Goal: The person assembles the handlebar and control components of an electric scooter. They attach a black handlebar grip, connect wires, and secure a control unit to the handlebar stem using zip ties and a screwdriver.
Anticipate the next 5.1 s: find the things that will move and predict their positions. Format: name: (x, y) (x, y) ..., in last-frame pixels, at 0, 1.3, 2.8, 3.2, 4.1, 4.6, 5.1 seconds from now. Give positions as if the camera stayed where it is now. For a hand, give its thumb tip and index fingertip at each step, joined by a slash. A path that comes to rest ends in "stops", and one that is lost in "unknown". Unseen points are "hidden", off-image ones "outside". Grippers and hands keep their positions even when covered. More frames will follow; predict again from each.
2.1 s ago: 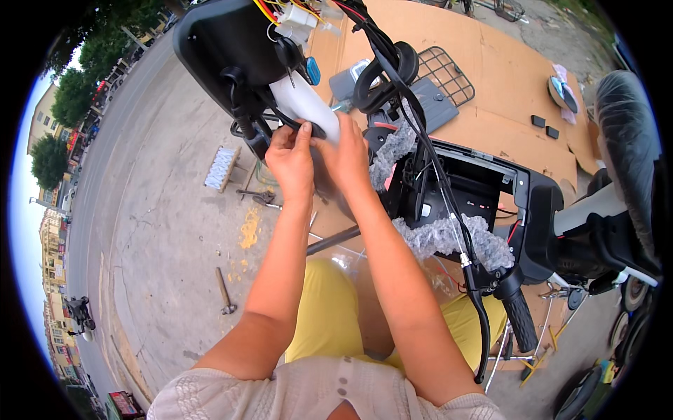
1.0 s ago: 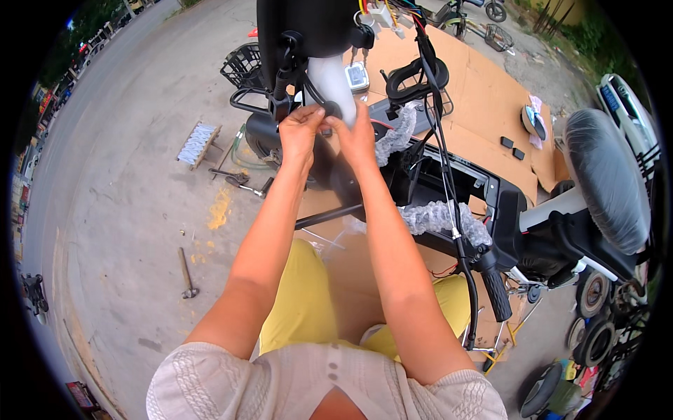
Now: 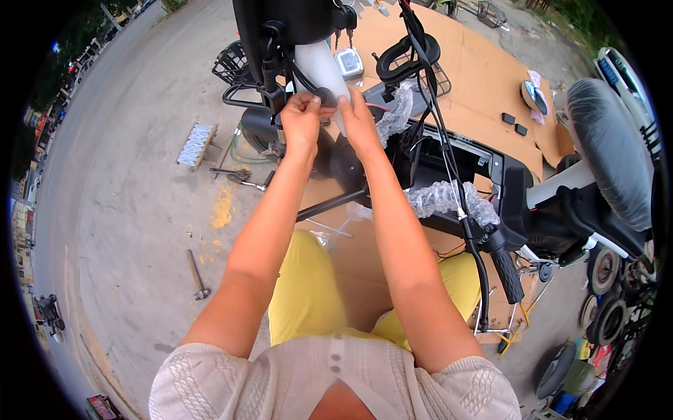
metal bowl of screws and bolts: hidden hidden hidden hidden (284, 262) (253, 215) (240, 204)
left hand: (318, 97)/(319, 97) (323, 101)/(311, 101) (325, 98)/(318, 99) (329, 98)/(320, 99) (291, 280)/(294, 282) (264, 230)/(266, 226) (259, 236)/(269, 237)
right hand: (340, 98)/(345, 86) (331, 98)/(337, 90) (330, 106)/(346, 81) (328, 108)/(350, 74) (340, 100)/(359, 80) (335, 104)/(352, 80) (330, 106)/(347, 85)

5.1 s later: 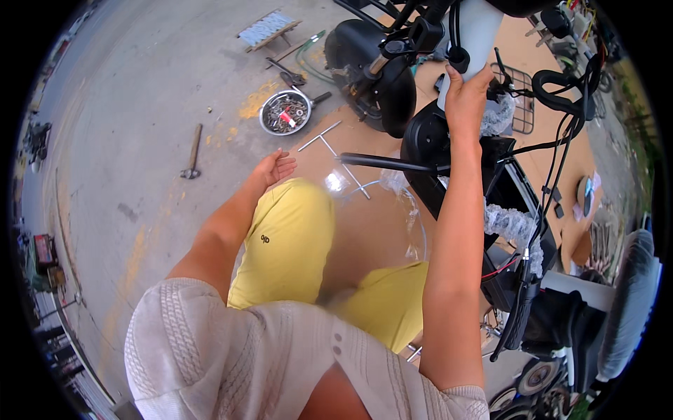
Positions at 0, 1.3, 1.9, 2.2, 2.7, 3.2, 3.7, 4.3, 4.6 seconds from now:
small folding stool with blue woven seat: (267, 29) (267, 29) (267, 29) (267, 29) (267, 29) (267, 29) (255, 15) (183, 190) (195, 273)
black scooter front fork and wheel assembly: (394, 48) (394, 48) (409, 46) (411, 54) (396, 48) stops
left hand: (279, 146)/(287, 152) outside outside (457, 2)/outside outside (273, 41)/(281, 51) (251, 18)/(253, 21) (200, 185)/(190, 181) (222, 275)/(213, 274)
right hand: (448, 68)/(477, 62) (468, 98)/(489, 82) (473, 89)/(487, 74) (477, 97)/(493, 82) (497, 114)/(512, 102) (516, 136)/(523, 138) (510, 133)/(515, 149) (508, 118)/(516, 121) (493, 98)/(506, 98)

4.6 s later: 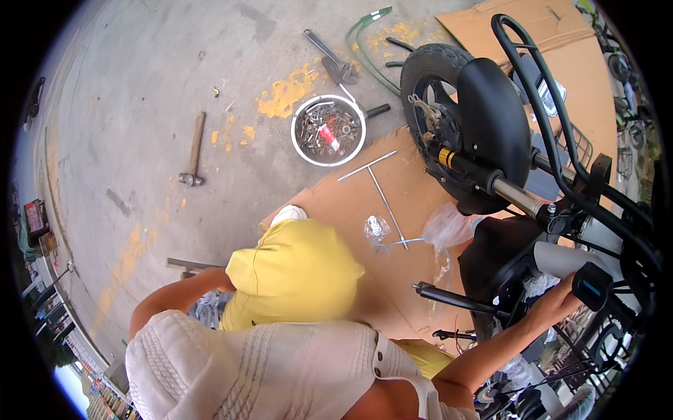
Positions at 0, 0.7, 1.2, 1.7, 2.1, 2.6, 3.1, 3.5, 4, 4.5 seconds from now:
small folding stool with blue woven seat: (208, 299) hidden hidden (304, 293) stops
left hand: (237, 301)/(225, 295) (235, 300)/(226, 293) (239, 283)/(234, 276) (213, 250)/(211, 243) (204, 226)/(205, 217) (507, 264)/(502, 247) (552, 256)/(562, 231) (559, 267)/(580, 229) (550, 267)/(578, 247) (562, 265)/(577, 245)
right hand: (575, 276)/(584, 269) (579, 273)/(585, 263) (581, 269)/(590, 260) (578, 263)/(585, 260) (570, 255)/(587, 258) (572, 238)/(590, 247) (573, 230)/(589, 241) (569, 233)/(586, 241) (562, 242)/(586, 252) (567, 250)/(587, 255)

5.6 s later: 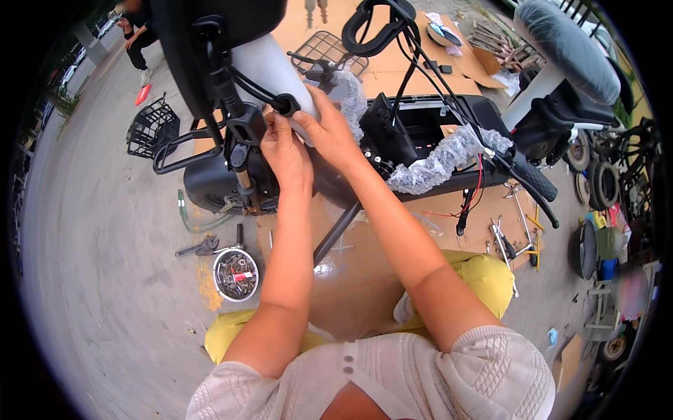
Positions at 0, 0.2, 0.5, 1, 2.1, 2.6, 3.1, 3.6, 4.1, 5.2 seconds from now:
small clear plastic bag of screws: (325, 269) (325, 269) (325, 269) (325, 269) (325, 269) (325, 269) (325, 269) (271, 246) (207, 214) (146, 258)
left hand: (278, 114)/(280, 110) (275, 116)/(282, 113) (269, 116)/(280, 105) (262, 111)/(283, 101) (286, 110)/(293, 97) (285, 114)/(293, 101) (324, 238)/(330, 243) (333, 261)/(330, 262) (202, 231)/(202, 213) (145, 236)/(139, 231)
right hand: (295, 115)/(304, 86) (293, 116)/(302, 86) (283, 120)/(296, 86) (270, 122)/(293, 96) (292, 103)/(295, 82) (290, 106)/(298, 83) (293, 104)/(308, 80) (302, 106)/(318, 83) (310, 99)/(319, 79) (314, 93)/(322, 76)

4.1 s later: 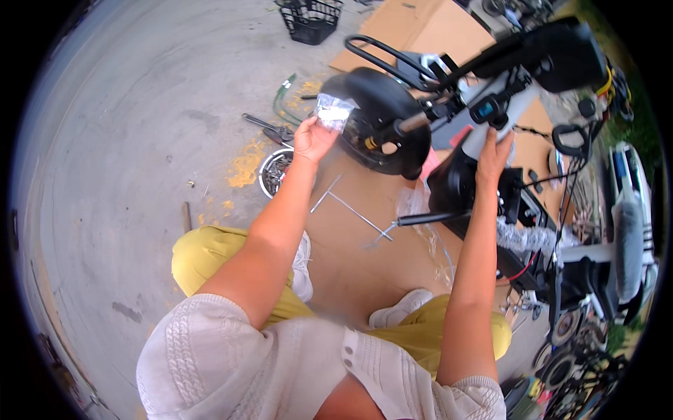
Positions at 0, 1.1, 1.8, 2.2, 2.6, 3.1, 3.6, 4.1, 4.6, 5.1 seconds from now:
small clear plastic bag of screws: (333, 111) (259, 86) (367, 74) (362, 74) (371, 111) (357, 218) (369, 252) stops
left hand: (314, 118)/(324, 107) (272, 72)/(275, 64) (384, 73)/(394, 68) (379, 76)/(394, 71) (390, 116)/(394, 120) (369, 221)/(367, 220) (449, 156)/(444, 155) (481, 123)/(481, 117) (477, 124)/(477, 123) (473, 119)/(472, 114)

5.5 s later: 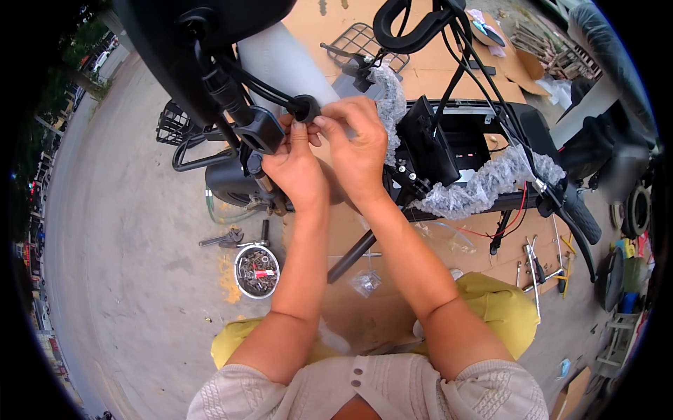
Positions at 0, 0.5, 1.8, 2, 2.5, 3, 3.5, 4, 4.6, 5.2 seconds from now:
left hand: (300, 121)/(298, 115) (300, 122)/(288, 118) (297, 125)/(277, 124) (295, 124)/(276, 124) (295, 125)/(292, 121) (304, 117)/(303, 116) (308, 114)/(319, 104) (308, 115)/(330, 110) (308, 118)/(321, 101) (306, 116)/(320, 97)
right hand: (324, 123)/(328, 115) (316, 122)/(333, 95) (309, 126)/(327, 95) (309, 125)/(324, 93) (315, 121)/(325, 93) (319, 116)/(330, 93) (314, 119)/(327, 91) (309, 117)/(331, 93) (324, 114)/(327, 90) (321, 112)/(329, 93)

